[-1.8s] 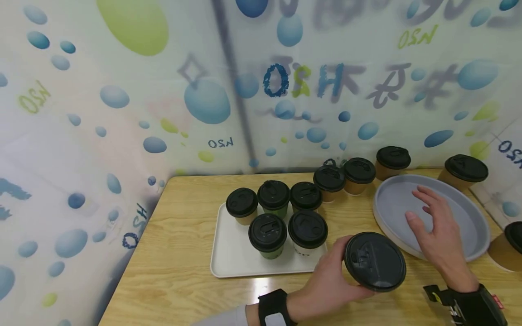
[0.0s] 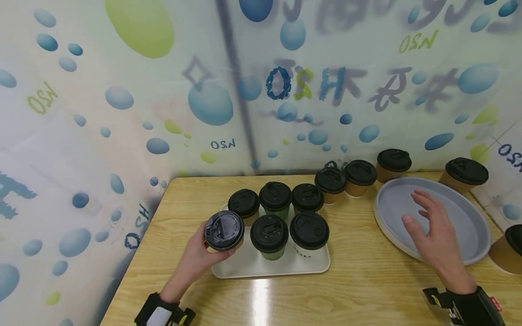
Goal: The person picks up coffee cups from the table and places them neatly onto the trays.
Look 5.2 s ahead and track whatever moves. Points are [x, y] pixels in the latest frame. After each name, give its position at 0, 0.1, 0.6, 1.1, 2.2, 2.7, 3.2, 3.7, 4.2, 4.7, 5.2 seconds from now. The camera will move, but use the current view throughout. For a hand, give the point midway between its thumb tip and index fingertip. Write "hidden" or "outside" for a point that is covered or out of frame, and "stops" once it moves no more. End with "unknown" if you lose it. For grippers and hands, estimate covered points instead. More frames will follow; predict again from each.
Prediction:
brown paper cup with black lid: [224, 233] [225, 234] [230, 239] [232, 239] [196, 224] stops
white rectangular tray: [269, 247] [269, 247] [269, 247] [269, 247] [263, 246] [239, 237] [232, 234] stops
left hand: [221, 235] [222, 237] [228, 242] [226, 243] [205, 239] [185, 230] [177, 228] [167, 206] [232, 195] [317, 240] [311, 244]
right hand: [404, 204] [405, 204] [405, 203] [402, 205] [314, 259] [290, 251] [285, 245] [346, 221] [396, 213] [382, 227] [381, 231]

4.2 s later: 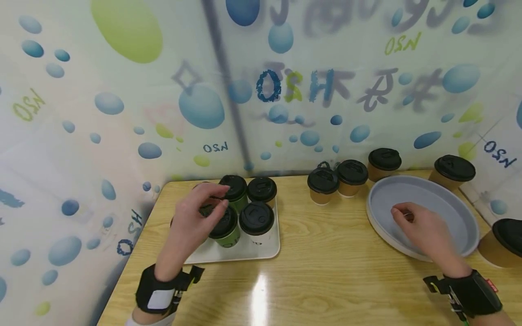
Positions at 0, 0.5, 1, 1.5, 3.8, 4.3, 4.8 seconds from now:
round grey tray: [423, 217] [423, 217] [423, 217] [398, 225] [358, 241] stops
brown paper cup with black lid: [502, 243] [502, 243] [502, 243] [502, 243] [502, 243] [508, 240] [495, 230]
left hand: [223, 197] [309, 240] [304, 245] [304, 246] [311, 257] stops
right hand: [387, 211] [374, 226] [374, 230] [349, 242] unknown

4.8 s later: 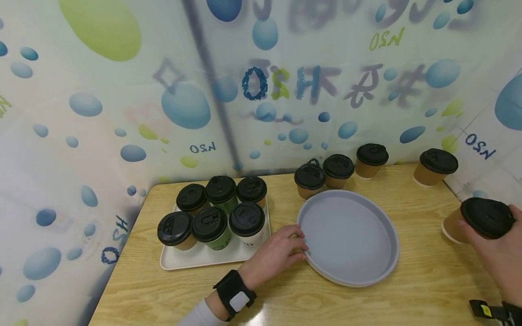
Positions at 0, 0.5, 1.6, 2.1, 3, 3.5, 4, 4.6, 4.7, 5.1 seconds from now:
brown paper cup with black lid: [478, 221] [388, 194] [377, 210] [367, 204] stops
brown paper cup with black lid: [436, 167] [436, 167] [436, 167] [436, 167] [436, 167] [432, 163] [436, 167] [448, 175] [449, 177] [453, 184]
right hand: [484, 209] [390, 188] [374, 205] [393, 195] [444, 161] [437, 157] [442, 161] [455, 168] [456, 169] [460, 177]

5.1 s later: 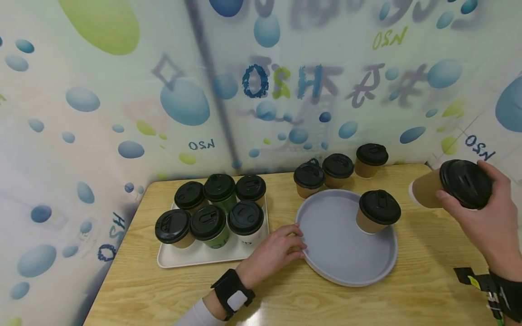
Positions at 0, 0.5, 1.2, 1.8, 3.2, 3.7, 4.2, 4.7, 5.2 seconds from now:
brown paper cup with black lid: [454, 186] [416, 216] [382, 243] [382, 232] stops
brown paper cup with black lid: [371, 159] [371, 159] [371, 159] [371, 159] [371, 159] [387, 156] [430, 167] [443, 202] [398, 244]
right hand: [460, 178] [420, 211] [379, 242] [397, 230] [374, 156] [392, 154] [439, 166] [448, 201] [398, 242]

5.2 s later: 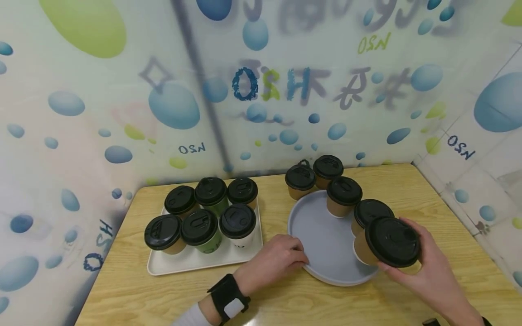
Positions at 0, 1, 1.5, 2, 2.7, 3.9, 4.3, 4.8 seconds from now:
round grey tray: [338, 237] [338, 237] [338, 237] [338, 236] [355, 225] stops
brown paper cup with black lid: [388, 243] [374, 245] [371, 247] [397, 220] stops
left hand: [303, 266] [312, 275] [302, 266] [306, 265] [327, 252] [306, 198] [292, 180] [294, 181]
right hand: [387, 240] [373, 243] [368, 246] [396, 239] [419, 217] [405, 221] stops

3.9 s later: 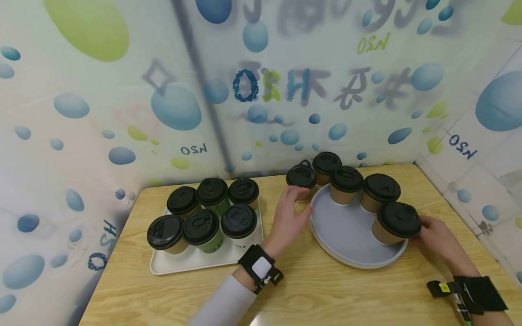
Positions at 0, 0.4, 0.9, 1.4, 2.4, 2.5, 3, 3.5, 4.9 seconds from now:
brown paper cup with black lid: [301, 180] [301, 181] [300, 180] [298, 182] [363, 234] [366, 235] [375, 241] [373, 242] [379, 243]
left hand: [307, 198] [293, 180] [295, 181] [295, 184] [355, 235] [357, 234] [364, 241] [355, 239] [311, 169]

